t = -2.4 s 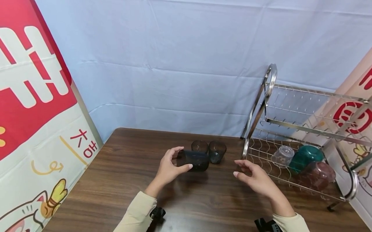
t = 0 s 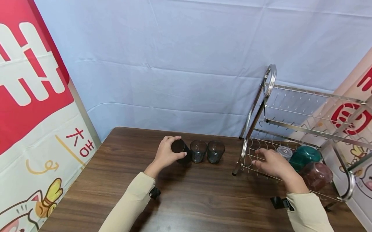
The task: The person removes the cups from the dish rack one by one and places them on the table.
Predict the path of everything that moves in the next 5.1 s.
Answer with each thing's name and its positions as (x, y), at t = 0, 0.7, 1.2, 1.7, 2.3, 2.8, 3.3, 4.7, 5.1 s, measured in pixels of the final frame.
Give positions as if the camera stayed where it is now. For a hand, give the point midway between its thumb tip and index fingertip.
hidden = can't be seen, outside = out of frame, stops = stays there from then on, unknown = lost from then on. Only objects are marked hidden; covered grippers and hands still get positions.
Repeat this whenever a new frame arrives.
small clear cup: (284, 153) hidden hidden (278, 156) (278, 157) (279, 156) (279, 155) (271, 159) (267, 160)
left hand: (188, 145) (189, 143) (189, 142) (192, 141) (193, 141) (192, 142) (192, 141) (190, 152) (191, 156)
right hand: (258, 157) (266, 153) (272, 151) (278, 149) (281, 150) (281, 150) (282, 148) (274, 151) (270, 154)

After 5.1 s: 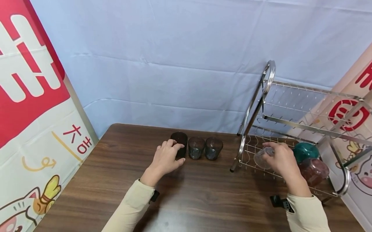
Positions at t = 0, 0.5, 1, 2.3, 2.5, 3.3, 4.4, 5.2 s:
small clear cup: (264, 157) (256, 159) (251, 161) (228, 164) (225, 164) (215, 166) (208, 166) (211, 162)
left hand: (189, 153) (191, 158) (197, 162) (212, 164) (213, 163) (211, 161) (208, 162) (217, 158)
right hand: (268, 150) (260, 151) (254, 154) (235, 158) (233, 158) (226, 161) (225, 160) (235, 163)

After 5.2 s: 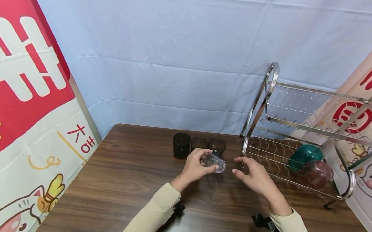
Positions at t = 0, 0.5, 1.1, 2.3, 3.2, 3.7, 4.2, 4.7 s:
left hand: (219, 158) (221, 157) (224, 156) (228, 157) (229, 158) stops
right hand: (238, 165) (248, 165) (263, 162) (301, 156) (313, 159) stops

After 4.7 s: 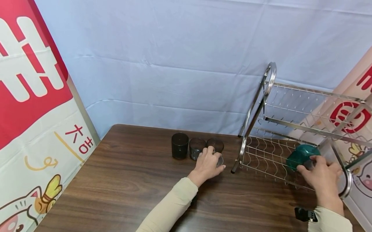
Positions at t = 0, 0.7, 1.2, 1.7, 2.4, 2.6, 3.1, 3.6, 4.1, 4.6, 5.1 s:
pink translucent cup: (311, 169) (311, 168) (305, 166) (299, 164) (289, 162) (283, 162) (268, 163) (259, 164) (244, 165) (236, 165) (231, 164)
left hand: (227, 160) (228, 158) (222, 162) (215, 161) (210, 162) (210, 162) (212, 163) (214, 165) (217, 165) (220, 165) (223, 163)
right hand: (310, 161) (313, 162) (308, 161) (304, 158) (292, 156) (287, 156) (274, 158) (267, 159) (259, 159) (252, 158) (249, 157)

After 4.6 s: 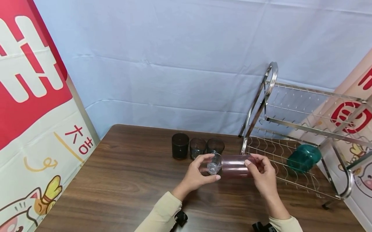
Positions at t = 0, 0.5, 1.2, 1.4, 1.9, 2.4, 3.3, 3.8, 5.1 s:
pink translucent cup: (237, 166) (232, 165) (227, 164) (227, 165) (222, 166) (202, 165) (196, 162) (198, 162) (200, 158)
left hand: (221, 165) (224, 163) (223, 163) (221, 163) (215, 163) (204, 161) (204, 162) (206, 161) (209, 156)
right hand: (253, 158) (250, 157) (246, 158) (244, 157) (244, 159) (251, 165) (262, 172) (267, 166) (297, 151)

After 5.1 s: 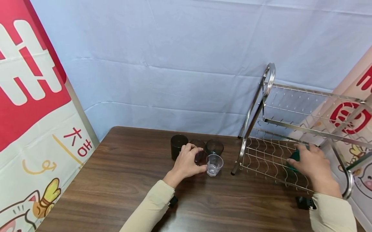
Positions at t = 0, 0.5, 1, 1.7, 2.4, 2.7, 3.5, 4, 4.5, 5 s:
teal translucent cup: (298, 160) (298, 160) (297, 159) (298, 160) (292, 160) (286, 160) (276, 162) (268, 163) (258, 161) (249, 158)
left hand: (208, 158) (208, 157) (208, 156) (208, 156) (206, 161) (205, 162) (210, 165) (213, 164) (220, 162) (225, 160)
right hand: (296, 152) (300, 149) (302, 149) (303, 149) (296, 150) (291, 151) (283, 154) (275, 155) (267, 153) (264, 151)

